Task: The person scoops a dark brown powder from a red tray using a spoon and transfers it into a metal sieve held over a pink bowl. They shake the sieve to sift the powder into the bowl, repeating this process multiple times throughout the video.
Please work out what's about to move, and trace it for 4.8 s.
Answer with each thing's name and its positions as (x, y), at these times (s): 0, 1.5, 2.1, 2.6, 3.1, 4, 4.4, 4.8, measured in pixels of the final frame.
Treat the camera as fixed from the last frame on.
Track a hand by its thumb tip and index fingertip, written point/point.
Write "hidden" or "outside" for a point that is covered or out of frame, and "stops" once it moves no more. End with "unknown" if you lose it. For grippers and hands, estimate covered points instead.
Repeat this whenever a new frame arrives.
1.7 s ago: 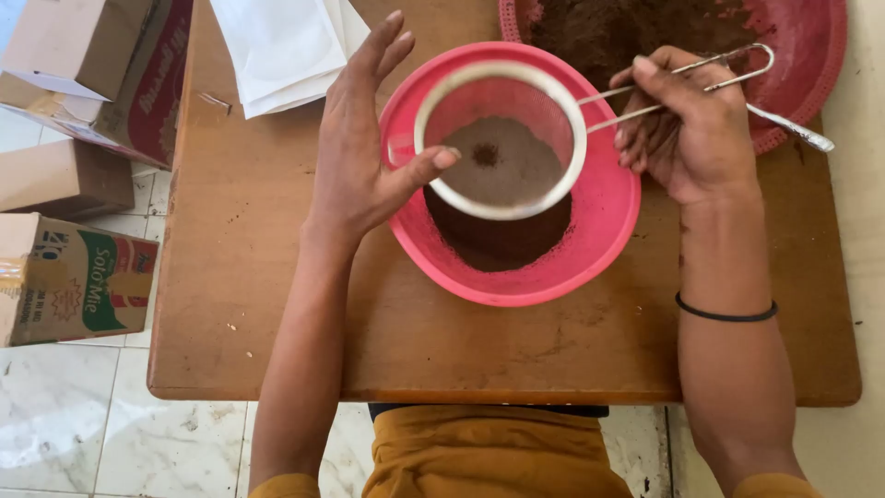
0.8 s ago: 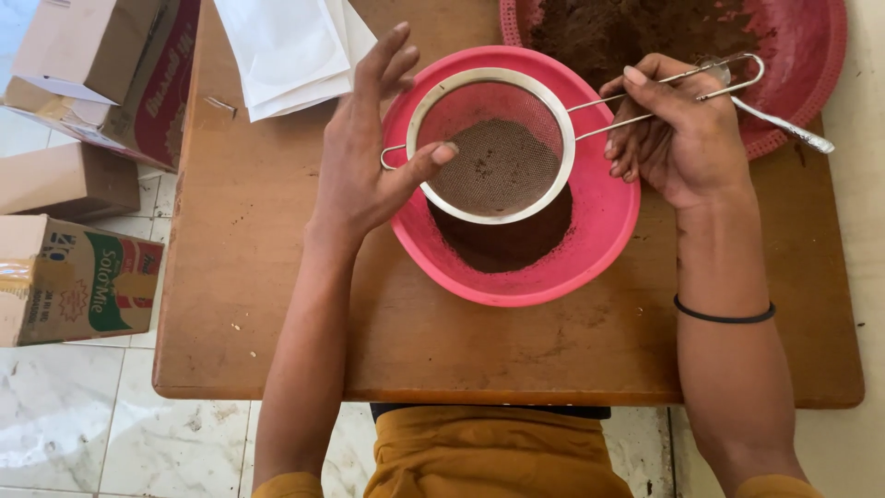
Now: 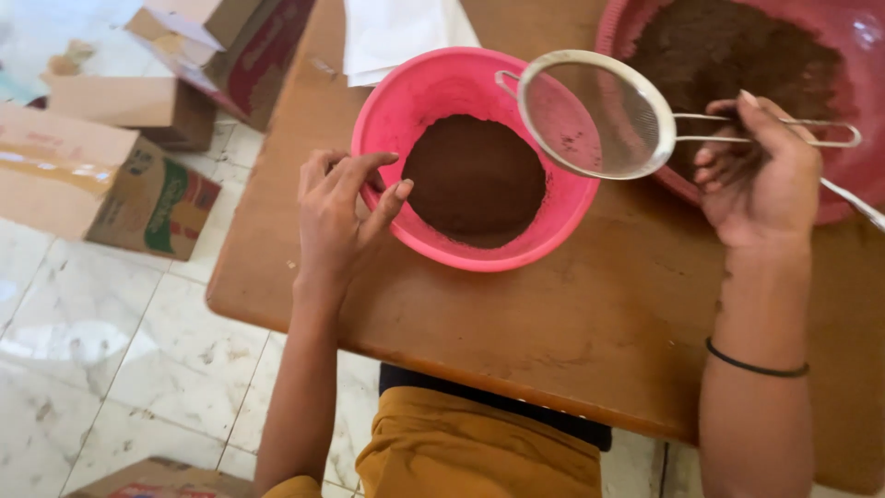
metal sieve with wire handle: (597, 116) (865, 94) (865, 68) (875, 53) outside (857, 80) (850, 79) (839, 74)
left hand: (406, 183)/(393, 161) (833, 72)/(808, 60) (884, 199)/(762, 230) (816, 244)/(770, 251) (791, 232)/(788, 238) unknown
right hand: (740, 98)/(715, 107) outside (848, 207)/(842, 142) (785, 163)/(831, 133) (861, 152)/outside (811, 160)/(769, 187) (796, 161)/(757, 187) (790, 160)/(749, 186)

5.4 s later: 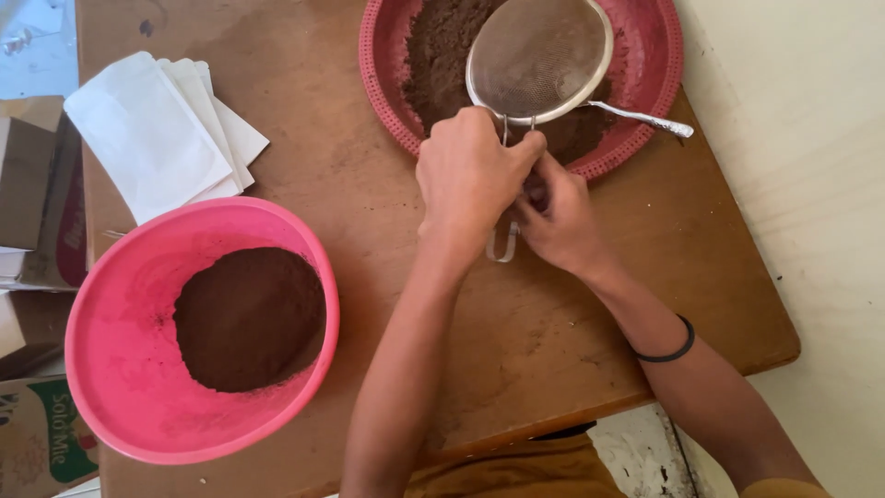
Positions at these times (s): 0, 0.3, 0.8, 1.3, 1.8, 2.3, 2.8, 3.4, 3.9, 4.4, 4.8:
metal sieve with wire handle: (539, 58) (524, 33) (498, 43) (496, 36) (493, 39) (486, 57) (491, 62) (496, 64) (525, 69) (525, 75) (505, 55)
metal spoon: (629, 113) (629, 113) (608, 106) (620, 113) (639, 84) (664, 57) (572, 96) (592, 63) (631, 55) (601, 69) (604, 67)
left hand: (535, 145)/(499, 157) (523, 135)/(503, 118) (501, 124)/(489, 120) (491, 130)/(470, 139) (473, 121)/(447, 99) (460, 128)/(438, 111) (465, 135)/(452, 100) (470, 139)/(459, 102) (479, 144)/(479, 110) (489, 139)/(481, 108) (468, 126)/(456, 98)
right hand: (502, 188)/(514, 180) (502, 187)/(518, 181) (606, 106)/(618, 108) (639, 126)/(651, 115) (676, 103)/(673, 97) (693, 91)/(689, 66) (612, 107)/(606, 116) (618, 103)/(605, 104) (647, 89)/(624, 96) (625, 107)/(614, 117) (618, 109)/(616, 121)

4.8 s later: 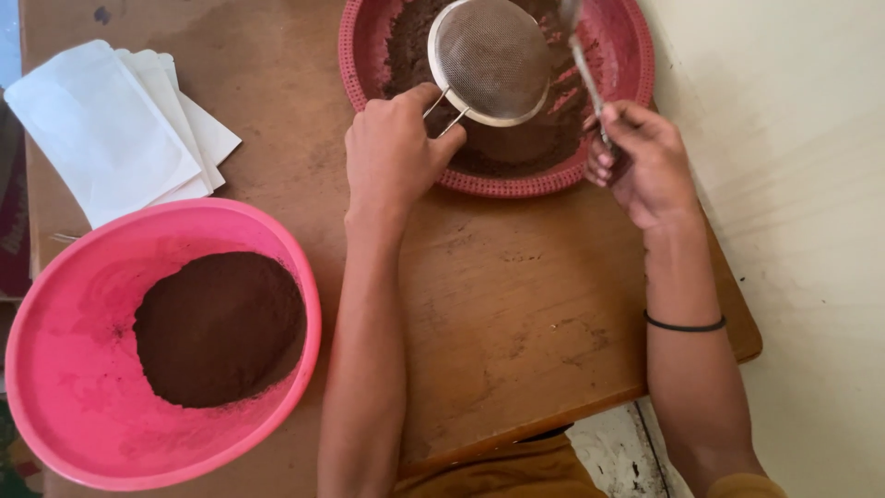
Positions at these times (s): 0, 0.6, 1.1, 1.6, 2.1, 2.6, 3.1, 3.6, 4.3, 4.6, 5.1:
metal sieve with wire handle: (489, 61) (464, 53) (475, 57) (509, 66) (523, 64) (494, 67) (436, 48) (402, 27) (391, 24) (423, 35) (449, 46)
metal spoon: (586, 76) (547, 97) (591, 75) (655, 73) (604, 71) (591, 76) (615, 96) (527, 117) (519, 187) (558, 156) (613, 146)
round red tray: (496, 72) (496, 72) (496, 72) (496, 72) (496, 72) (496, 72) (496, 72) (496, 72) (526, 126) (519, 127) (519, 127)
left hand: (452, 130)/(440, 102) (440, 122)/(419, 111) (439, 122)/(425, 112) (451, 134)/(453, 87) (464, 139)/(467, 98) (451, 135)/(444, 108) (405, 99)/(429, 138) (395, 82)/(416, 123) (382, 69)/(407, 117) (433, 114)/(405, 152) (436, 151)/(398, 158)
right hand: (598, 118)/(597, 130) (582, 123)/(572, 138) (609, 105)/(605, 124) (644, 91)/(631, 115) (627, 100)/(614, 122) (627, 101)/(616, 117) (628, 98)/(621, 115) (550, 133)/(549, 128) (547, 195)/(538, 188) (579, 154)/(580, 157) (630, 106)/(631, 146)

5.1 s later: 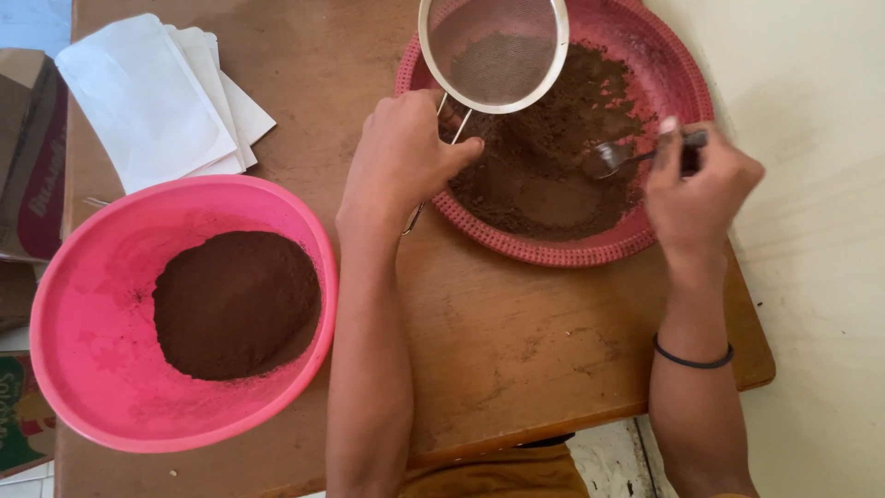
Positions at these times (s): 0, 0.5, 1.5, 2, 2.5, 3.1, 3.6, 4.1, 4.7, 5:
metal sieve with wire handle: (494, 41) (463, 32) (469, 44) (467, 63) (533, 128) (508, 97) (490, 86) (473, 69) stops
metal spoon: (644, 155) (595, 152) (598, 138) (636, 122) (642, 127) (559, 122) (585, 95) (633, 126) (608, 201) (604, 151)
left hand: (469, 145)/(432, 148) (445, 124)/(421, 95) (442, 131)/(422, 130) (435, 145)/(415, 157) (489, 191)/(441, 202) (470, 169)/(434, 191) (460, 160)/(419, 181) (450, 144)/(426, 171) (448, 146)/(429, 174) (446, 147)/(420, 176)
right hand: (667, 115)/(662, 156) (611, 126)/(601, 147) (617, 123)/(611, 143) (665, 104)/(645, 133) (688, 106)/(665, 146) (578, 153)/(582, 137) (603, 143)/(611, 123) (659, 119)/(652, 146) (602, 209)/(627, 214) (554, 276)/(559, 186)

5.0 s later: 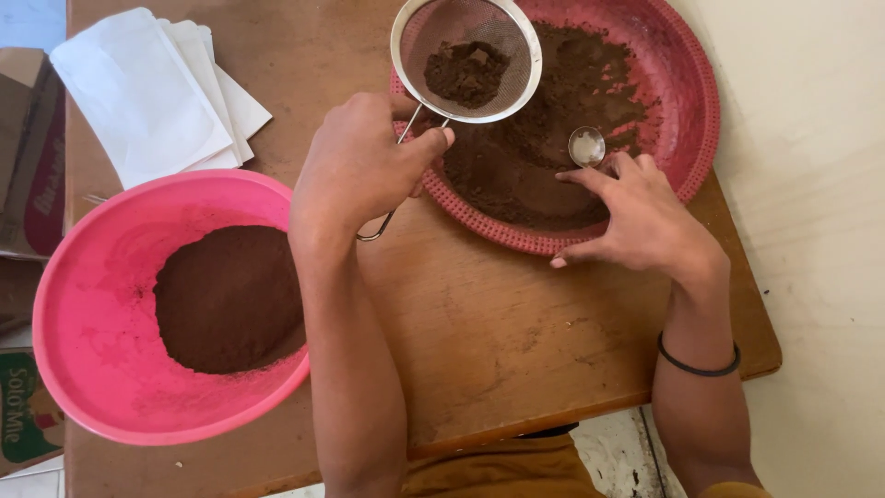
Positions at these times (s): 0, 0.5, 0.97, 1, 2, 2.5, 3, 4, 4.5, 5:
metal sieve with wire handle: (466, 57) (468, 54) (439, 70) (432, 74) (101, 309) (90, 311) (148, 299) (301, 275) (343, 229) (336, 285)
pink plastic bowl: (185, 306) (185, 306) (185, 306) (185, 306) (185, 306) (185, 306) (313, 279) (368, 248) stops
round red tray: (556, 116) (548, 66) (550, 52) (553, 54) stops
left hand: (439, 137)/(413, 167) (439, 134)/(424, 165) (415, 166)/(416, 185) (409, 172)/(412, 190) (112, 434)/(98, 404) (103, 442)/(93, 413) (147, 433)/(153, 371) (370, 436)/(354, 382) (341, 374)/(341, 361) (254, 198)/(225, 253)
right hand: (554, 268)/(559, 176) (568, 201)/(593, 175) (567, 188)/(593, 153) (566, 188)/(592, 152) outside/(243, 444) (235, 479)/(217, 425) (427, 347)/(403, 330) outside/(398, 486) (448, 445)/(431, 419) (573, 404)/(544, 406)

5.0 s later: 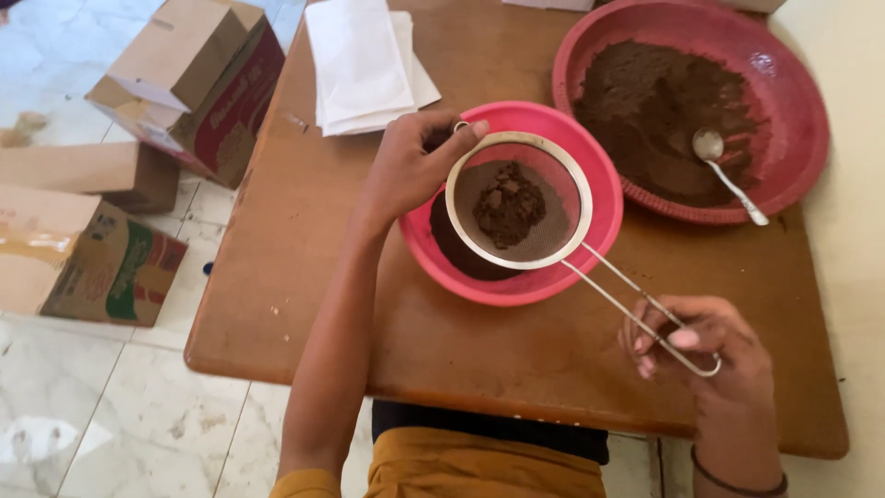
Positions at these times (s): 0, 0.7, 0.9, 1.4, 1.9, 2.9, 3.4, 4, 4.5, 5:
metal sieve with wire handle: (517, 201) (496, 148) (491, 144) (495, 145) (501, 148) (506, 158) (509, 148) (510, 155) (511, 146) (509, 162)
left hand: (481, 123)/(438, 158) (421, 118)/(419, 158) (413, 123)/(414, 160) (419, 129)/(417, 163) (426, 129)/(422, 167) (471, 131)/(445, 78) (471, 131)/(447, 82) (469, 132)/(447, 82) (470, 132)/(446, 82) (473, 144)/(446, 80)
right hand: (684, 341)/(647, 349) (627, 123)/(602, 143) (612, 109)/(591, 136) (599, 107)/(591, 130) (604, 107)/(591, 125) (602, 104)/(588, 125) (608, 102)/(592, 122) (606, 105)/(591, 125) (609, 104)/(594, 125) (614, 110)/(597, 126)

